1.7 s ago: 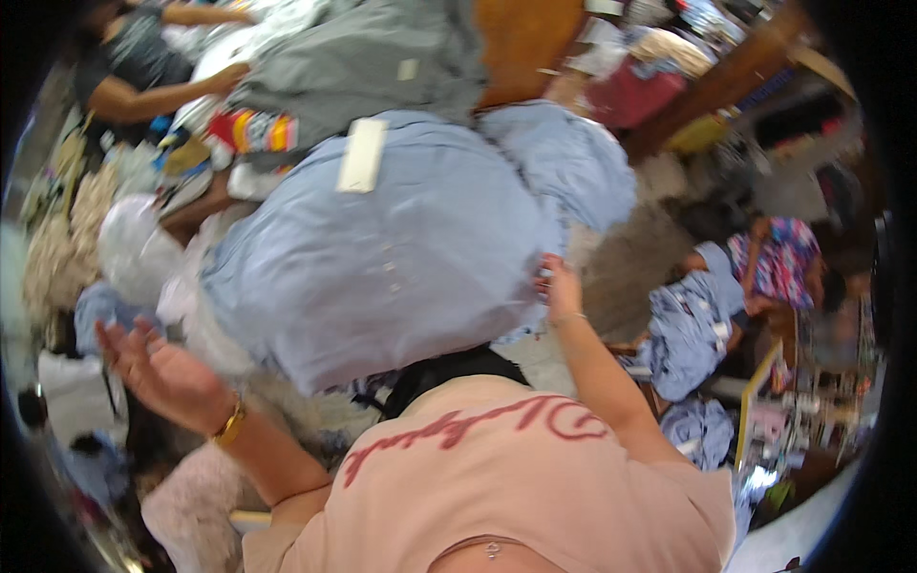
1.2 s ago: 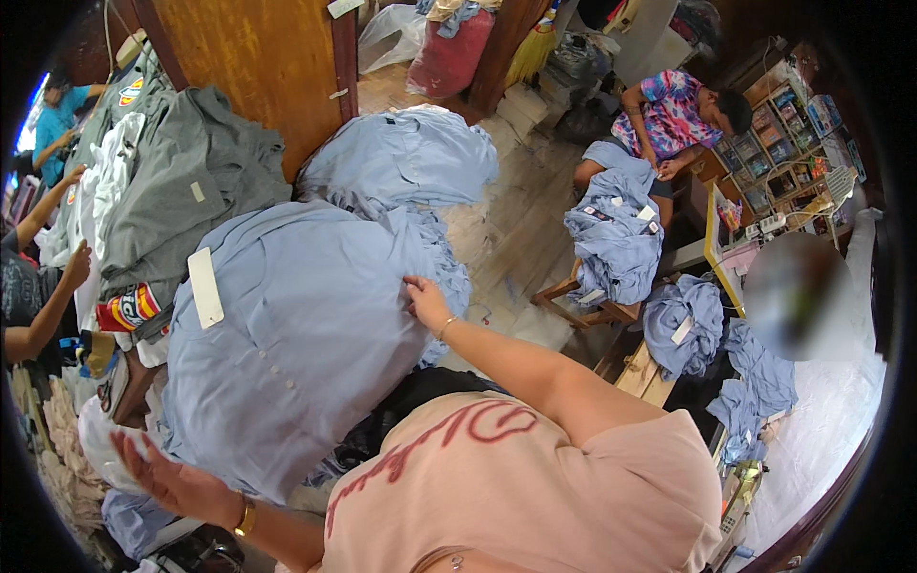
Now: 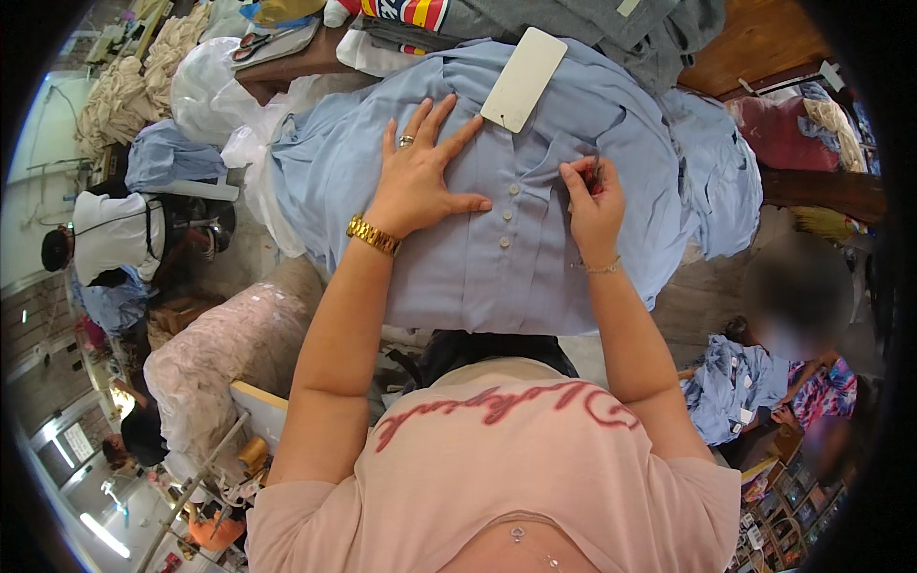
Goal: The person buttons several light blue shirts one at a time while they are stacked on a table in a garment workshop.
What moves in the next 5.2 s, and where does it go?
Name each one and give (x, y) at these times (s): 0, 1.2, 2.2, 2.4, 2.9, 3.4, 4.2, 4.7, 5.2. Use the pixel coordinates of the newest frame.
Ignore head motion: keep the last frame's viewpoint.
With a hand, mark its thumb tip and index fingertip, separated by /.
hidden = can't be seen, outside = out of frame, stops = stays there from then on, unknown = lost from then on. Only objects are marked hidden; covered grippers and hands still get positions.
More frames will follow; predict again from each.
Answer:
light blue button shirt: (504, 208) (506, 205) (753, 396) (758, 398) (779, 383) (788, 235) (700, 169) (720, 180) (720, 180)
light blue button shirt: hidden hidden (491, 194) (491, 194) (491, 194) (491, 194) (491, 194) (491, 194) (519, 175)
small metal thread snips: (593, 175) (636, 329) (809, 450) hidden hidden hidden hidden hidden hidden
left hand: (486, 205)/(483, 122) (335, 246)/(345, 234) (699, 229)/(706, 212) (788, 237)/(787, 226) (778, 175)/(776, 164) (744, 19)/(748, 1) (626, 143)/(613, 137) (613, 259)/(611, 242) (379, 268)/(380, 259)
right hand: (563, 170)/(572, 172) (645, 302)/(643, 305) (811, 437)/(808, 434) (790, 441)/(787, 440) (790, 453)/(791, 452) (852, 328)/(852, 325) (715, 282)/(715, 279) (702, 239)/(699, 225) (637, 270)/(638, 272)

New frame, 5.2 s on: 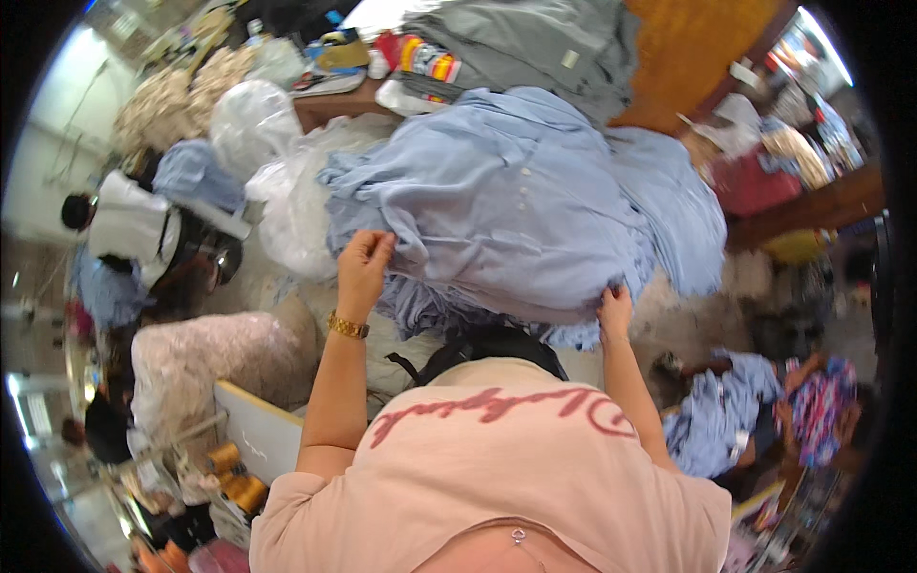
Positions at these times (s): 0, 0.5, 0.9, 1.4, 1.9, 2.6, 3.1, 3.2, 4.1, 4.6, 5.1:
light blue button shirt: (502, 215) (513, 208) (507, 219) (513, 88) (522, 179) (498, 217) (503, 216) (502, 216) (505, 215) (508, 212) (508, 219)
small metal thread snips: hidden hidden hidden (780, 168) (804, 147) (614, 335) (584, 315) (578, 311) (507, 267) (519, 287) (519, 251)
left hand: (388, 238)/(388, 237) (412, 226)/(394, 229) (376, 245)/(384, 238) outside outside (338, 247)/(336, 233) (426, 261)/(437, 248) (473, 263)/(486, 253) (496, 245)/(495, 241) (507, 247)/(508, 242) (512, 238)/(510, 232)
right hand: (605, 284)/(606, 287) (621, 277)/(621, 273) (624, 267)/(627, 268) (783, 168)/(779, 155) (807, 97)/(805, 94) (625, 311)/(626, 311) (606, 311)/(616, 306) (576, 299)/(579, 290) (511, 275)/(519, 275) (521, 292)/(525, 289) (518, 256)/(525, 255)

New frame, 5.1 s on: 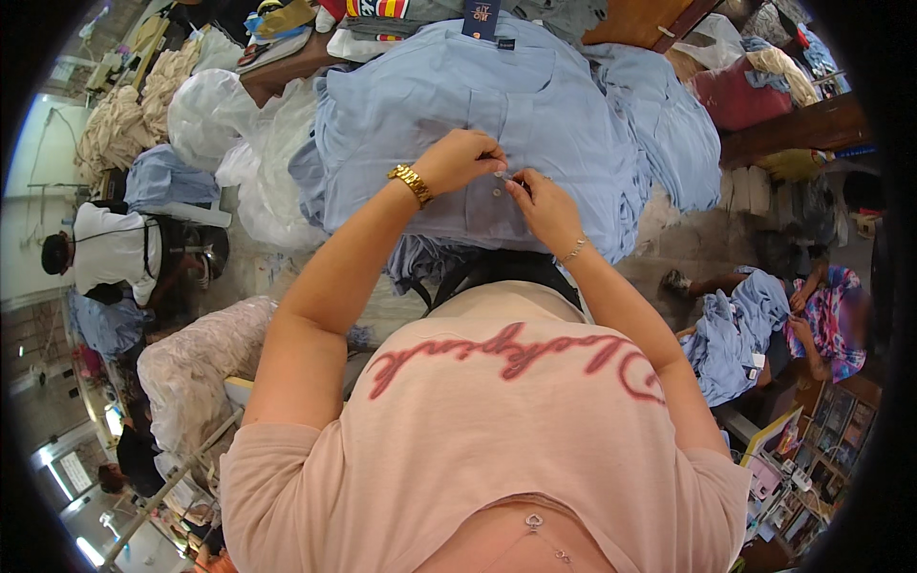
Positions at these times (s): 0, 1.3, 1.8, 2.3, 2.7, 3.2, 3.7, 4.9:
light blue button shirt: (494, 146) (496, 131) (491, 136) (489, 137) (490, 136) (480, 144) (488, 143) (695, 69)
small metal thread snips: (512, 179) (529, 103) (517, 109) (505, 103) (573, 113) (607, 204) (626, 278) hidden
left hand: (501, 167)/(499, 161) (479, 134)/(488, 114) (477, 101)/(476, 97) (482, 96)/(476, 95) (451, 126)/(451, 99) (332, 220)/(333, 222) (332, 225)/(335, 224) unknown
right hand: (511, 185)/(518, 183) (524, 103)/(520, 93) (517, 120)/(522, 104) (512, 110)/(513, 99) (564, 117)/(569, 108) (618, 237)/(617, 241) (620, 248)/(624, 248) unknown

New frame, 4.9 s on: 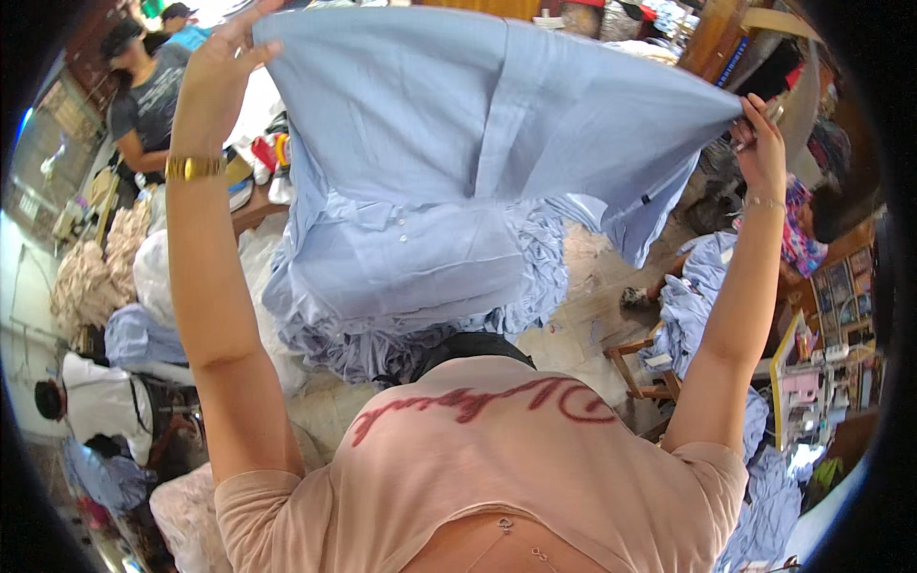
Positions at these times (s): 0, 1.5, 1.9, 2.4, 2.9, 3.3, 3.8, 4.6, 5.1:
light blue button shirt: (502, 115) (563, 146) (557, 149) (539, 148) (555, 153) stops
light blue button shirt: (408, 258) (408, 258) (408, 258) (408, 258) (408, 258) (407, 252) (440, 224) (478, 67) (426, 236)
small metal thread snips: hidden hidden hidden hidden (562, 224) (564, 207) (565, 180) (588, 98) (574, 212)
left hand: (270, 44)/(277, 12) (467, 187)/(463, 187) (481, 131)/(465, 130) (489, 126)/(470, 121) (356, 251)/(336, 238) (291, 278)/(281, 290) (312, 237)/(316, 237) outside (309, 306)/(309, 318)
right hand: (748, 104)/(747, 94) (597, 233)/(595, 231) (605, 195)/(604, 190) (581, 159)/(578, 153) (557, 223)/(555, 226) (516, 240)/(518, 241) (550, 185)/(555, 181) (576, 111)/(570, 104) (551, 201)/(555, 201)

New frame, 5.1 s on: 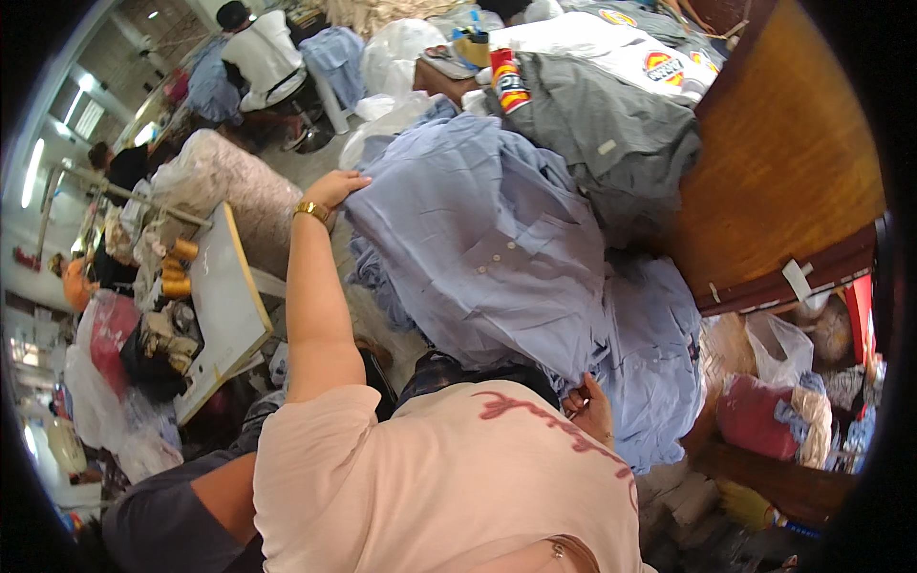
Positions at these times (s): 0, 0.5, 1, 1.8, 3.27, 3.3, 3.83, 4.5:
light blue button shirt: (480, 251) (451, 232) (402, 113) (473, 198) (457, 233) stops
small metal thread snips: (580, 407) hidden hidden hidden (523, 259) (526, 259) (462, 276) (466, 276)
left hand: (369, 176)/(367, 182) (350, 94)/(358, 90) outside (348, 113)/(357, 102) (430, 233)/(444, 219) (432, 249)/(447, 238) (452, 246)/(455, 242) (428, 265)/(427, 259)
right hand: (586, 375)/(588, 381) (642, 326)/(649, 324) (841, 314)/(850, 304) (600, 400)/(604, 395) (515, 258)/(528, 240) (515, 258)/(527, 242) (456, 280)/(472, 278) (458, 279)/(472, 276)

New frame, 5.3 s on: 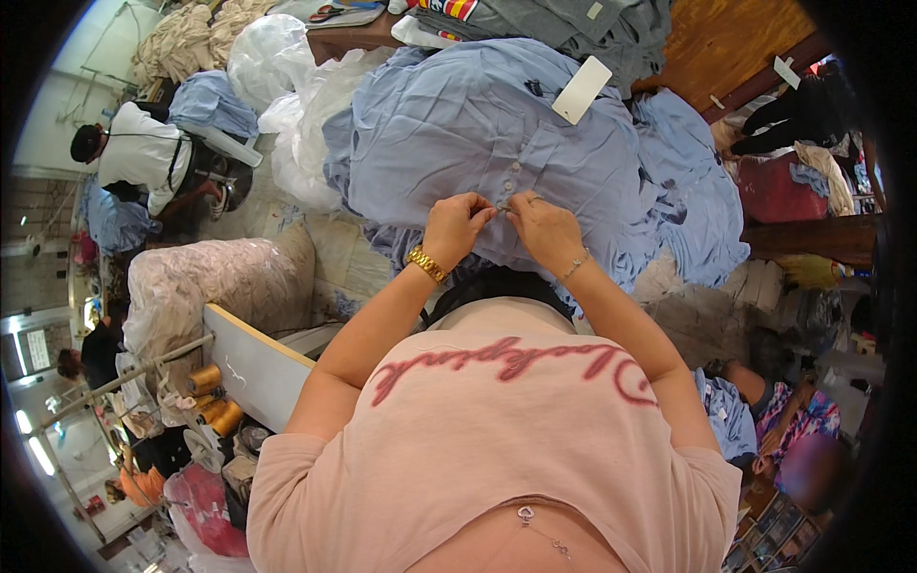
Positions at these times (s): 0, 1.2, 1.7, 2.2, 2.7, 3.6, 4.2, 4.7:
light blue button shirt: (499, 160) (516, 154) (514, 147) (504, 154) (502, 159) (634, 130) (686, 336) (795, 161)
small metal thread snips: (506, 208) (554, 176) hidden hidden hidden (792, 384) (807, 338) (813, 313)
left hand: (493, 212)/(486, 209) (526, 150)/(531, 143) (548, 142)/(543, 137) (547, 142)/(538, 121) (354, 173)/(346, 162) outside (567, 126)/(589, 93) (694, 26)/(704, 25)
right hand: (513, 218)/(518, 210) (547, 174)/(545, 161) (562, 135)/(556, 127) (554, 121)/(561, 123) (639, 239)/(635, 240) (813, 382)/(819, 375) (780, 432)/(798, 412) (805, 308)/(808, 300)

